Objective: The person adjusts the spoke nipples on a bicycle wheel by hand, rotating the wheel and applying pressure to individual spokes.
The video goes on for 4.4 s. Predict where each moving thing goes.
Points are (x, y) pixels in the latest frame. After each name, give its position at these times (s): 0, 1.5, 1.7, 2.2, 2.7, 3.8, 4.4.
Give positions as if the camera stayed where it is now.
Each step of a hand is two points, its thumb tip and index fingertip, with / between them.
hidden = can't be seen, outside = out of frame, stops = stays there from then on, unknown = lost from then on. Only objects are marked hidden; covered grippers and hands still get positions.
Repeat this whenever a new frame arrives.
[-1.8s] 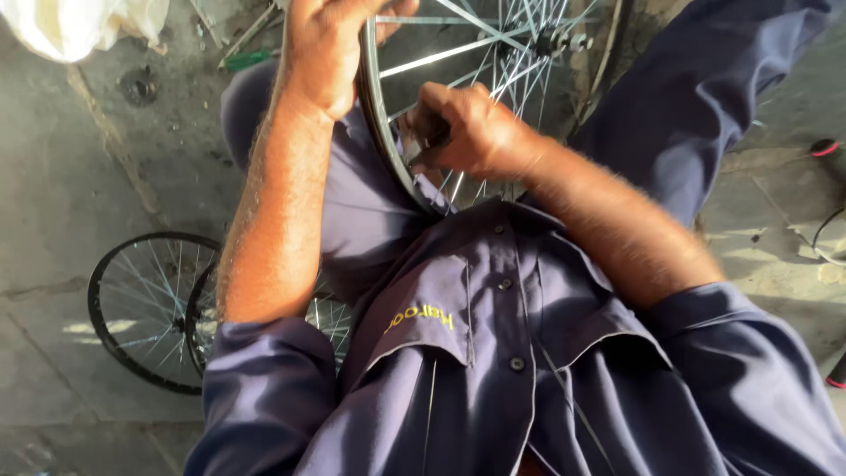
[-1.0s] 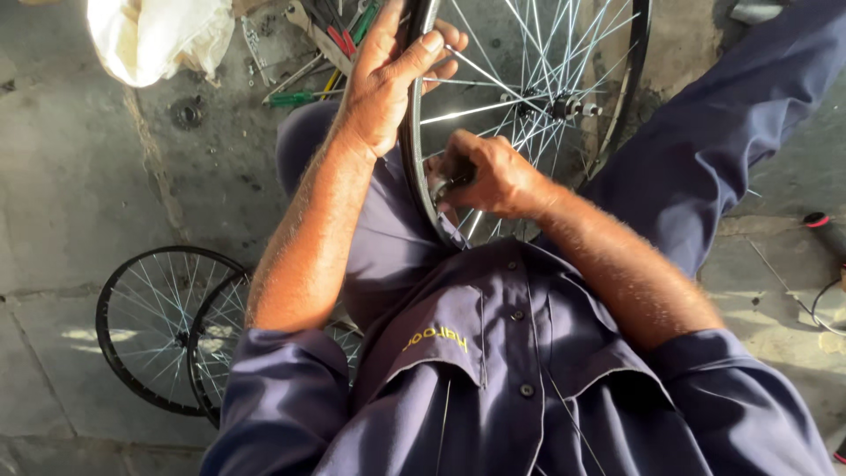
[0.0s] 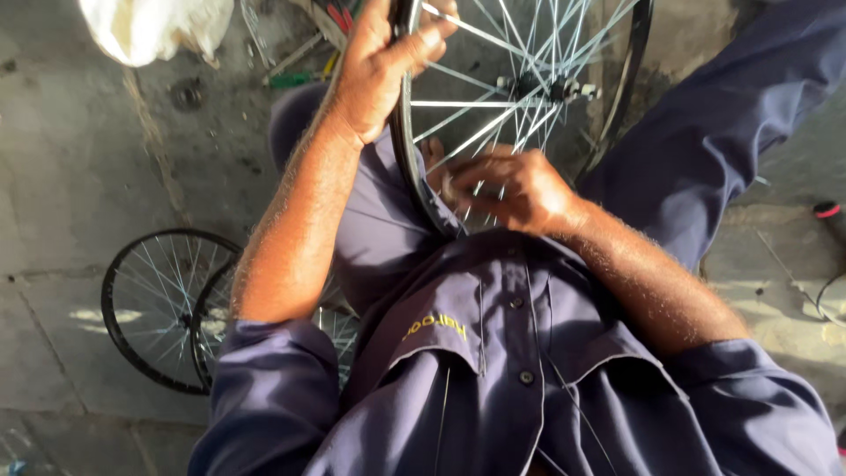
black bicycle wheel with silver spokes: (529, 85) (522, 98) (524, 93) (526, 95) (525, 93) (526, 91) (515, 116)
small round metal spoke wrench: (456, 192) (430, 176) (432, 178) (433, 172) (435, 176) (430, 170) (425, 200)
left hand: (431, 25)/outside (404, 16)/(424, 6) (434, 35)/(431, 37) (432, 41)/(430, 58) (428, 45)/(429, 53) (432, 37)/(434, 27) outside
right hand: (462, 199)/(458, 181) (440, 204)/(434, 176) (440, 187)/(431, 155) (447, 198)/(440, 167) (436, 165)/(434, 155) (441, 194)/(433, 153) (433, 205)/(423, 182)

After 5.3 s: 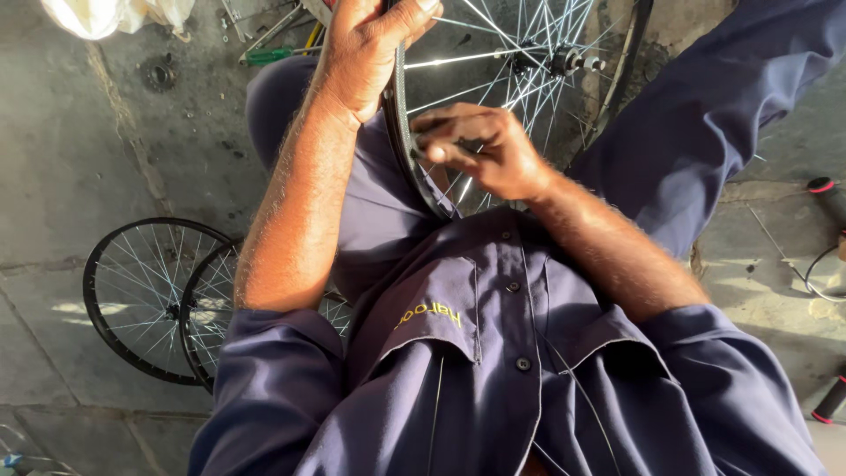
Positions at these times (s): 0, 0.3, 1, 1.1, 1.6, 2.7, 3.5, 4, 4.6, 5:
black bicycle wheel with silver spokes: (526, 58) (531, 59) (529, 59) (522, 66) (525, 63) (523, 60) (510, 54) outside outside outside
small round metal spoke wrench: (420, 147) (431, 148) (429, 150) (426, 150) (431, 151) (431, 148) (420, 145) outside (574, 22) (555, 37)
left hand: outside/(426, 6) (431, 1)/(430, 6) (426, 10)/(421, 26) (427, 12)/(414, 31) (423, 19)/(407, 39) outside outside outside (455, 68)/outside (504, 140)/(472, 63)
right hand: (431, 154)/(427, 145) (437, 174)/(419, 129) (440, 174)/(422, 131) (437, 174)/(429, 148) (434, 162)/(423, 132) (428, 163)/(435, 135) (429, 166)/(429, 139) (805, 81)/outside (551, 60)/(590, 30) (537, 72)/(563, 49)

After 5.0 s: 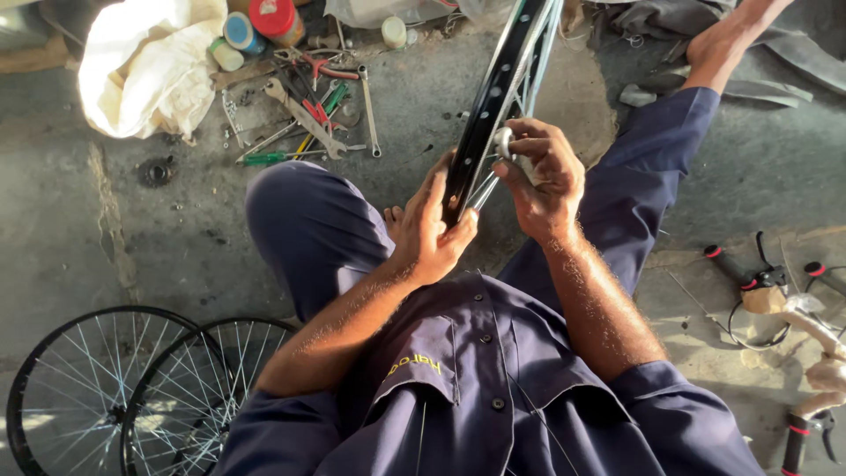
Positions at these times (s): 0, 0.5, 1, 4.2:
black bicycle wheel with silver spokes: (502, 99) (490, 146) (464, 167) hidden
small round metal spoke wrench: (504, 143) (474, 151) (415, 181) (393, 225)
left hand: (471, 214)/(447, 156) (446, 266)/(415, 215) (438, 77)/(419, 86) unknown
right hand: (493, 165)/(510, 150) (467, 173)/(481, 151) (415, 204)/(414, 186) (396, 239)/(393, 213)

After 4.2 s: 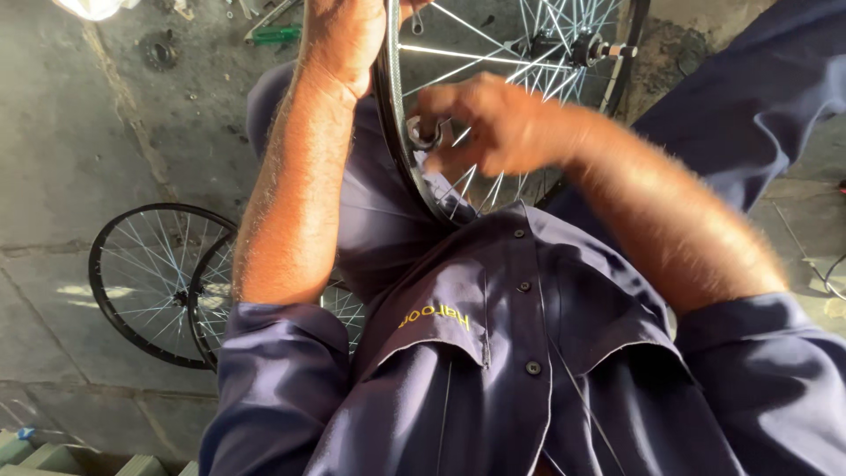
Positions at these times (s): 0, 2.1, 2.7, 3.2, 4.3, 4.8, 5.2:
right hand: (431, 149)/(426, 114) (425, 153)/(421, 103) (428, 137)/(402, 104) (430, 150)/(425, 120) (441, 146)/(425, 110) (423, 143)/(431, 116) (424, 137)/(422, 111)

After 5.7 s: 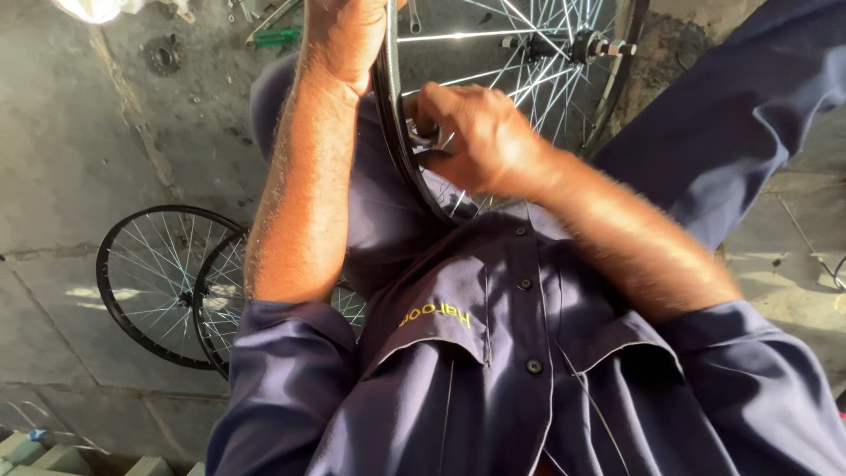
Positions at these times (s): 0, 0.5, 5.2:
left hand: outside outside/(385, 0) outside
right hand: (439, 136)/(438, 117) (430, 156)/(413, 117) (429, 156)/(422, 124)

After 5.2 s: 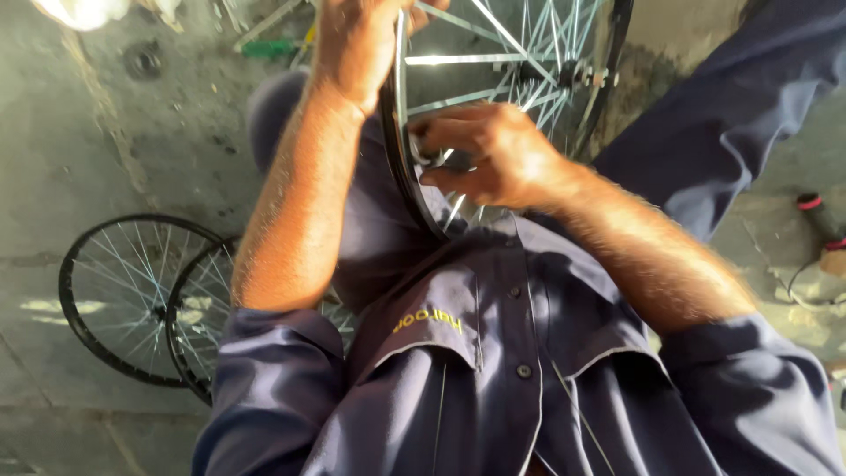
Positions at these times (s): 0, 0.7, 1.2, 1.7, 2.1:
black bicycle wheel with silver spokes: (522, 71) (534, 61) (529, 55) (524, 50) (531, 65)
small round metal spoke wrench: (428, 151) (425, 147) (443, 138) (454, 112) (457, 121)
right hand: (431, 170)/(426, 140) (448, 149)/(423, 115) (433, 165)/(431, 133) (456, 140)/(442, 91) (450, 147)/(427, 109)

